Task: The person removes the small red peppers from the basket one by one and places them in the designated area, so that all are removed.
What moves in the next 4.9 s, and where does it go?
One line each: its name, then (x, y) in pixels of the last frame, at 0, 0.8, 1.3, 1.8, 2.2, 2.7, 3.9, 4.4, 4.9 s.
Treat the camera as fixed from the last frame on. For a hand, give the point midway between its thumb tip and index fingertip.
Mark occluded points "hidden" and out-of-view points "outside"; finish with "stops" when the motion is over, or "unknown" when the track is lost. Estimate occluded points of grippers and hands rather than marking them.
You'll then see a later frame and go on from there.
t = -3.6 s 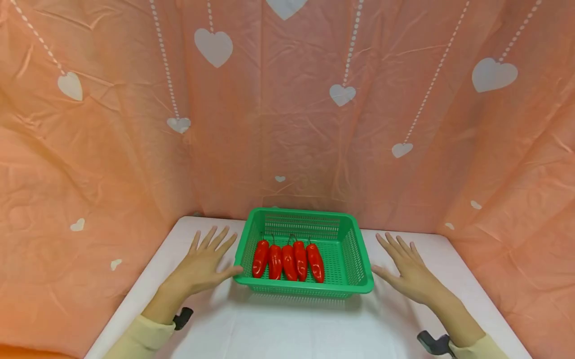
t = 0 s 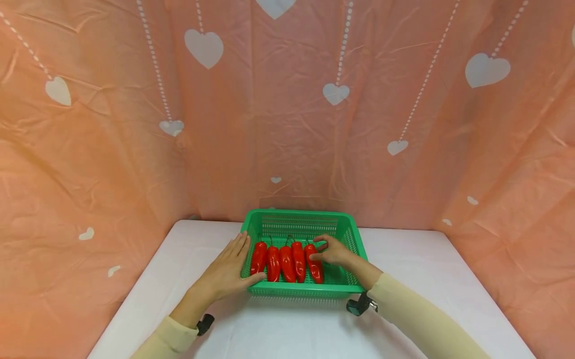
small red pepper: (314, 264) (314, 264) (315, 265) (314, 262) (313, 255) (313, 245) (350, 240) (364, 244) (378, 250)
right hand: (309, 250) (308, 254) (309, 256) (308, 249) (308, 242) (311, 231) (350, 225) (363, 227) (377, 235)

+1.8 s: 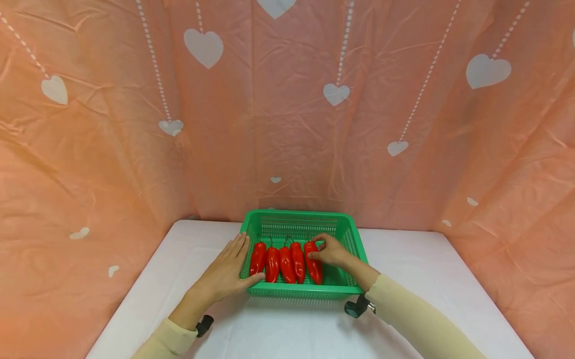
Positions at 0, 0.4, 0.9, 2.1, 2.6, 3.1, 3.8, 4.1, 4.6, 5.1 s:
small red pepper: (314, 262) (313, 256) (313, 246) (349, 241) (364, 244) (378, 250) (377, 263) (376, 267) (375, 271) (374, 272)
right hand: (307, 250) (307, 242) (310, 232) (349, 225) (363, 228) (376, 235) (375, 249) (373, 253) (372, 257) (370, 258)

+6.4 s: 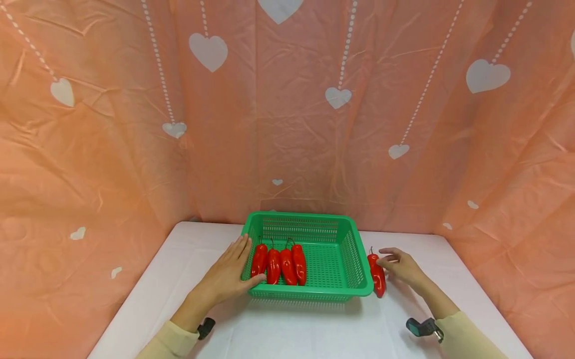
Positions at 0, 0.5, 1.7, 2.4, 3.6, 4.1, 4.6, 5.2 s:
right hand: (376, 257) (376, 249) (351, 234) (328, 235) (305, 242) (299, 246) (297, 247) (296, 249)

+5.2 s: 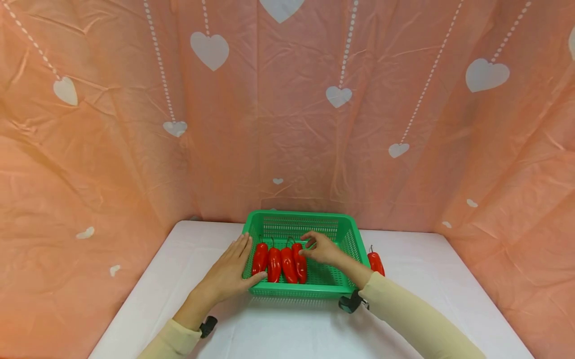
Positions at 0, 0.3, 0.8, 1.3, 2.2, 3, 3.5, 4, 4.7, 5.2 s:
small red pepper: (300, 262) (300, 262) (300, 262) (300, 262) (301, 264) (305, 263) (305, 253) (307, 246) (321, 246) (332, 248)
right hand: (297, 247) (297, 248) (297, 249) (296, 251) (297, 255) (297, 253) (299, 241) (302, 234) (317, 232) (328, 233)

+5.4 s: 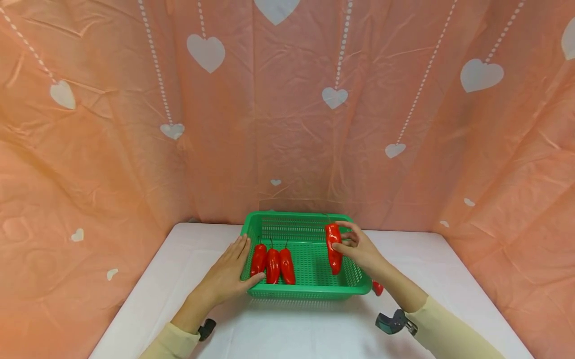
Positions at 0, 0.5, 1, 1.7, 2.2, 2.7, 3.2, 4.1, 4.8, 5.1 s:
small red pepper: (334, 248) (345, 247) (358, 245) (375, 247) (384, 253) (388, 259) (391, 266) (390, 270) stops
right hand: (331, 234) (342, 232) (355, 231) (373, 234) (382, 239) (385, 245) (388, 253) (387, 257) stops

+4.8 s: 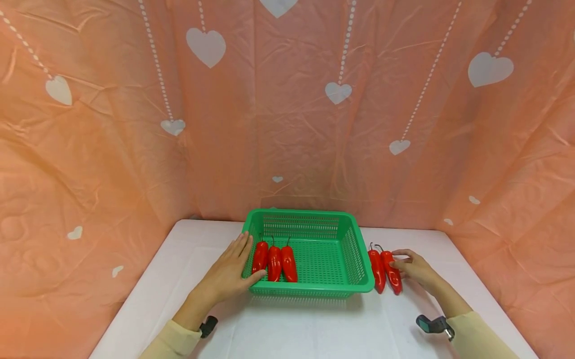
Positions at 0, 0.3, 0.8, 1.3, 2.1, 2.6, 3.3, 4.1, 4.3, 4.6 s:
right hand: (389, 258) (390, 258) (390, 258) (391, 258) (392, 243) (379, 234) (353, 231) (329, 234) (324, 235) (317, 237)

